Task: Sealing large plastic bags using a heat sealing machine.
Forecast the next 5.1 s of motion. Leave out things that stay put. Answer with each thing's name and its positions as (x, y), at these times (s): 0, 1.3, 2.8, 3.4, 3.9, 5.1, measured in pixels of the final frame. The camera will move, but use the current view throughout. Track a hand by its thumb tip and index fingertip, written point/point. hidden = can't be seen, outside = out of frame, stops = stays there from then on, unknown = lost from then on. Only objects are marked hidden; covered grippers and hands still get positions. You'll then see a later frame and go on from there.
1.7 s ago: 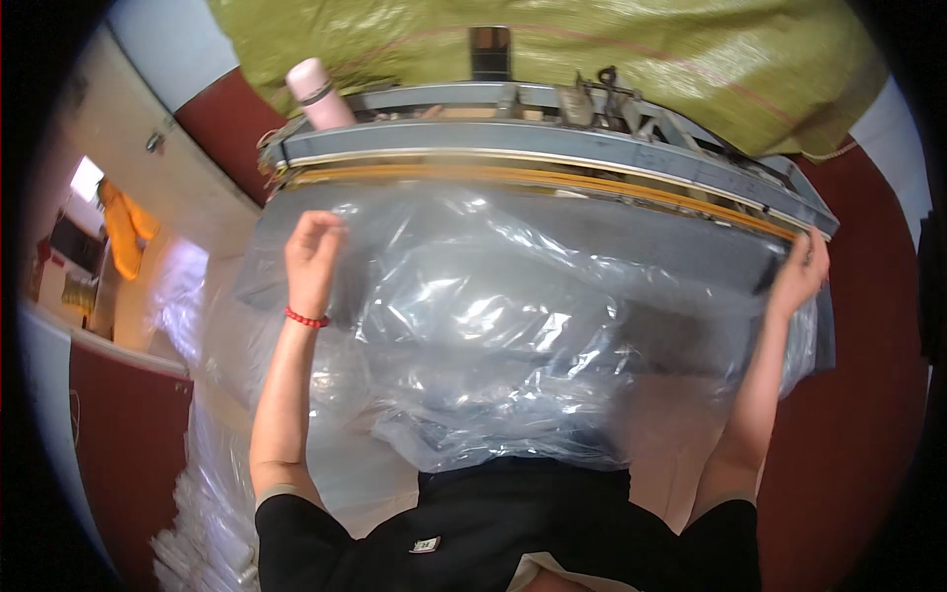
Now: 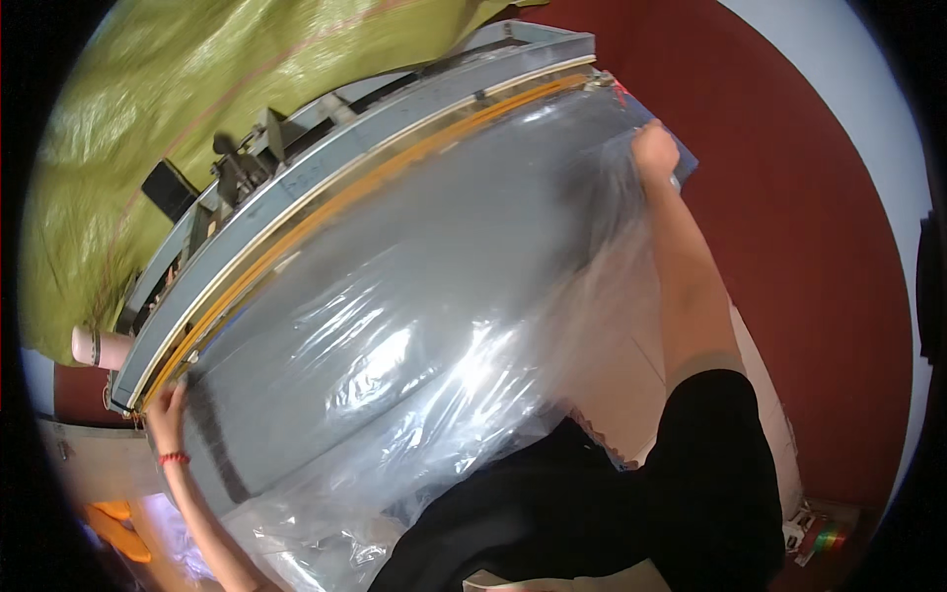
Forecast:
large clear plastic bag: (436, 348) (412, 430) (372, 418) (379, 420) (370, 408) (380, 335)
left hand: (180, 387)/(180, 393) (216, 510)/(213, 507) (217, 476)/(213, 471) (227, 487)/(219, 480) (192, 436)/(190, 436) (158, 415)/(162, 416)
right hand: (647, 131)/(654, 133) (649, 127)/(658, 127) (664, 123)/(672, 125) (665, 124)/(672, 124) (667, 125)/(675, 123) (621, 87)/(623, 90)

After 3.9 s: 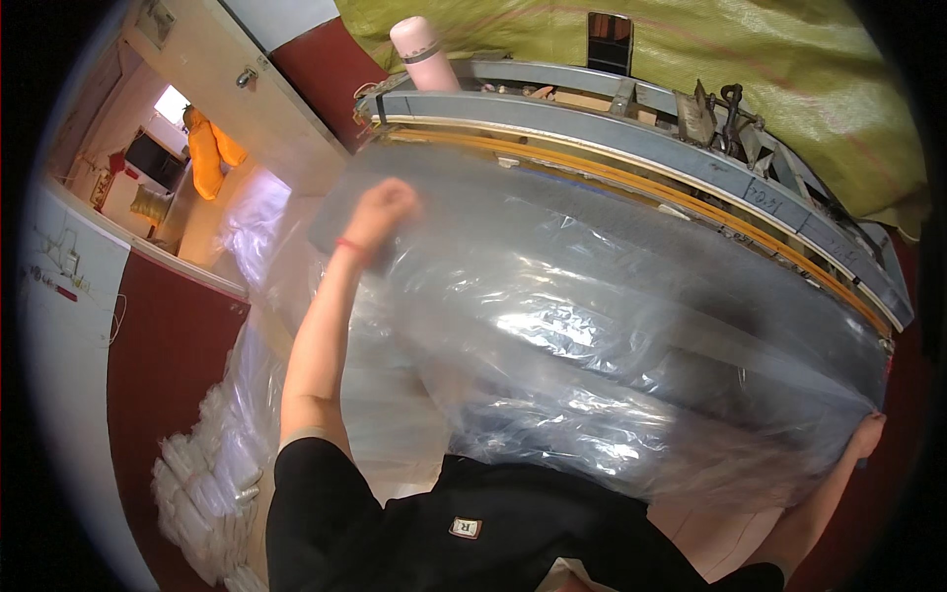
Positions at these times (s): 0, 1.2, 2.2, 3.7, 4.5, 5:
large clear plastic bag: (577, 355) (664, 330) (647, 322) (540, 334) (566, 309) (559, 351)
left hand: (411, 200)/(409, 198) (384, 152)/(387, 156) (378, 143)/(368, 167) (548, 175)/(548, 183) (554, 163)/(550, 165) (567, 214)/(562, 206)
right hand: (877, 410)/(880, 415) (889, 355)/(887, 357) (887, 334)/(889, 336) (690, 286)/(692, 292) (714, 228)/(717, 241) (689, 260)/(711, 238)

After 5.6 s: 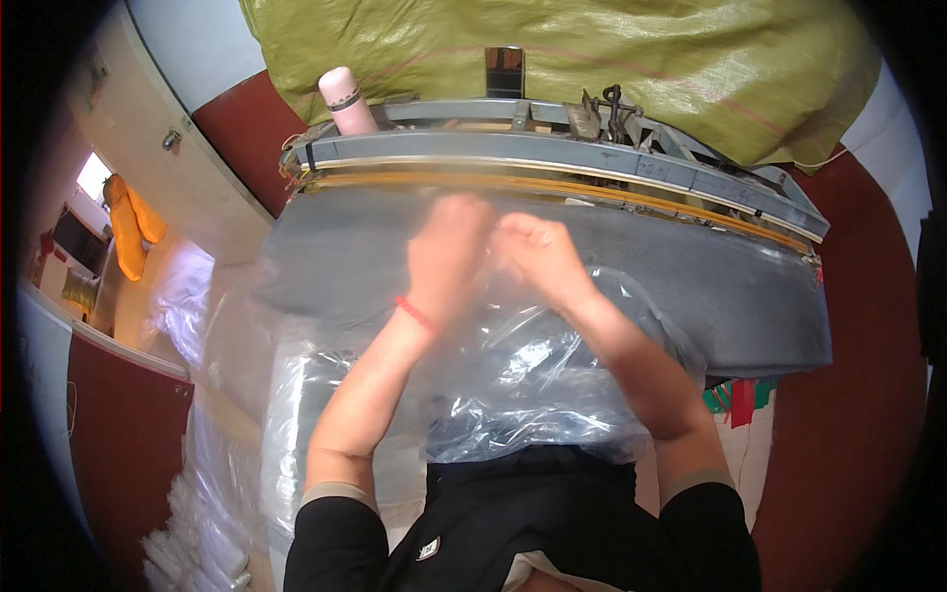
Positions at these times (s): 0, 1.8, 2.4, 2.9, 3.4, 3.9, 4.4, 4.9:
large clear plastic bag: (496, 363) (663, 363) (691, 363) (593, 369) (521, 335) (530, 340) (571, 323) (595, 300)
left hand: (489, 236)/(490, 208) (759, 350)/(759, 342) (792, 385)/(796, 381) (304, 310)/(312, 290) (377, 291)/(370, 253) (430, 243)/(429, 229) (409, 198)/(415, 202) (372, 173)/(371, 183)
right hand: (494, 236)/(488, 238) (820, 298)/(812, 302) (816, 296)/(809, 300) (816, 301)/(813, 298) (820, 303)/(817, 306) (835, 309)/(829, 308) (848, 304)/(844, 298) (787, 242)/(787, 250)

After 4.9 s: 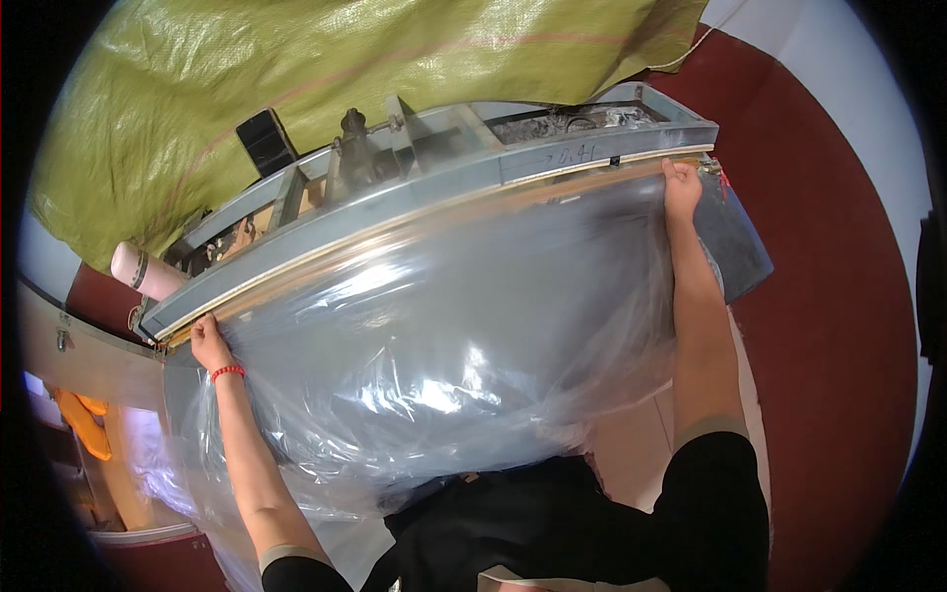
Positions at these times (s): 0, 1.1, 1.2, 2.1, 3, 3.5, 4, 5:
large clear plastic bag: (451, 348) (360, 436) (369, 447) (392, 444) (421, 404) (431, 370) (418, 379) (364, 534)
left hand: (205, 313)/(209, 323) (193, 420)/(179, 414) (218, 436)/(199, 423) (255, 464)/(258, 461) (229, 329)/(228, 330) (200, 317)/(206, 324) (192, 334)/(203, 336) (313, 429)/(305, 402)
right hand: (666, 159)/(670, 166) (487, 266)/(499, 270) (580, 253)/(587, 256) (691, 246)/(698, 252) (715, 221)/(712, 223) (646, 159)/(646, 167) (658, 165)/(659, 166) (303, 360)/(300, 345)

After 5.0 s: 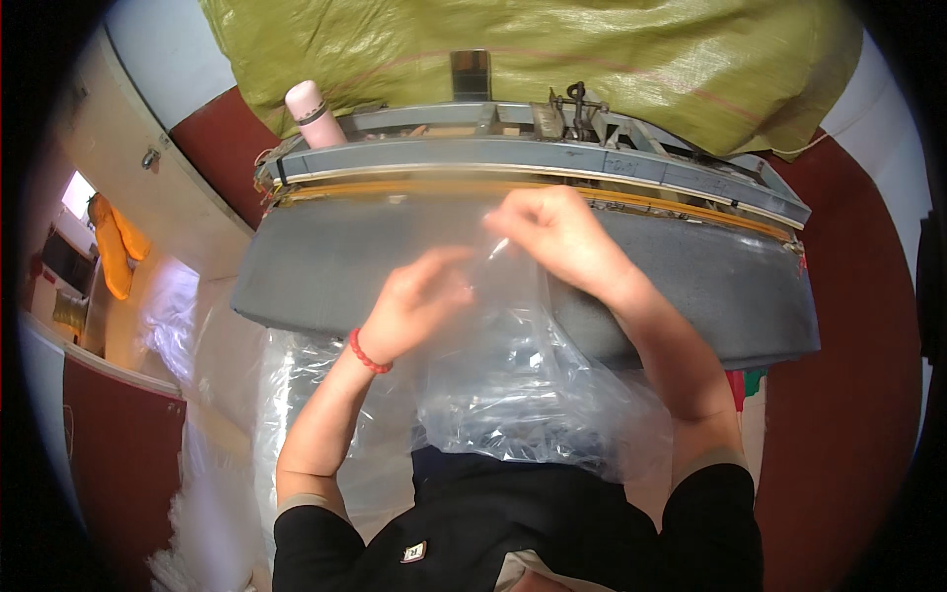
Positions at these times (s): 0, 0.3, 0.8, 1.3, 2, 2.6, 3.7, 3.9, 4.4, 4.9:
large clear plastic bag: (511, 370) (519, 351) (485, 337) (415, 344) (403, 359) stops
large clear plastic bag: hidden hidden hidden (247, 413) (273, 427) (205, 464) (455, 402) (496, 368) (575, 343) (587, 343)
left hand: (461, 291)/(464, 267) (339, 406)/(346, 403) (289, 257)/(270, 241) (225, 244)/(231, 237) (207, 400)/(208, 400) (87, 384)/(88, 365) (423, 367)/(429, 306) (583, 260)/(570, 194) (697, 263)/(688, 266) (702, 262)/(686, 276)
right hand: (506, 220)/(502, 212) (726, 195)/(721, 192) (802, 292)/(805, 294) (816, 283)/(820, 291) (651, 175)/(651, 174) (410, 511)/(393, 515) (637, 294)/(627, 276) (654, 344)/(649, 328) (698, 369)/(696, 353) (733, 277)/(725, 276)

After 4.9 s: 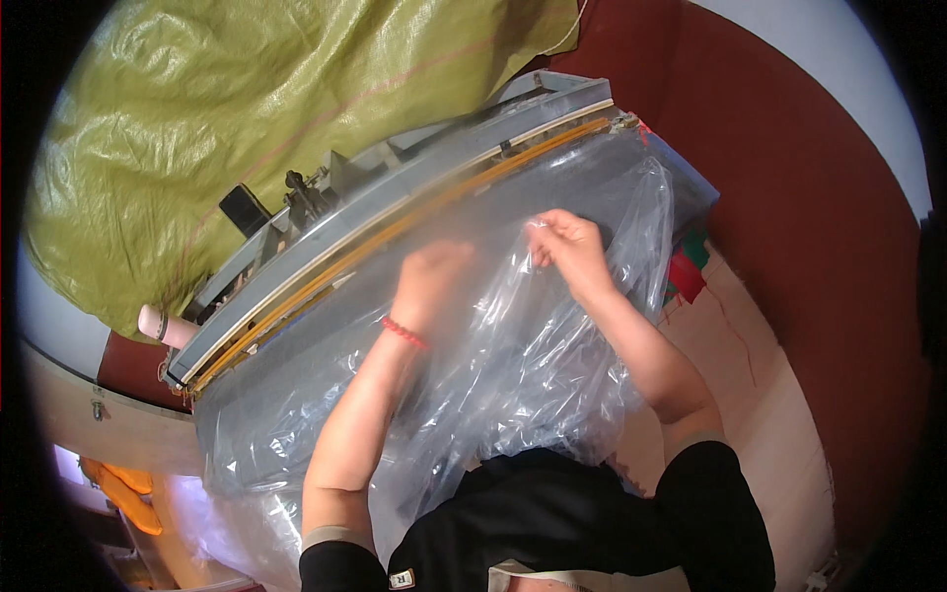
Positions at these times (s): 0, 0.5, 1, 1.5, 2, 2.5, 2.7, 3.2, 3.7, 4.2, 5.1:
large clear plastic bag: (436, 377) (425, 384) (459, 369) (497, 351) (425, 418) (411, 403) (412, 384) (407, 363) (366, 400) (413, 428) (446, 404)
left hand: (475, 244)/(471, 266) (461, 252)/(461, 268) (456, 305)/(454, 310) (353, 363)/(353, 369) (301, 371)/(301, 372) (279, 361)/(280, 362) (233, 364)/(238, 360) (222, 362)/(225, 368) (216, 389)/(213, 391) (285, 433)/(267, 413) (334, 363)/(333, 352)
right hand: (534, 225)/(528, 228) (483, 252)/(481, 249) (562, 201)/(559, 202) (652, 175)/(659, 177) (677, 163)/(682, 161) (693, 131)/(694, 130) (595, 139)/(599, 142) (560, 141)/(568, 140) (446, 169)/(448, 152) (545, 198)/(553, 199) (613, 179)/(621, 182)

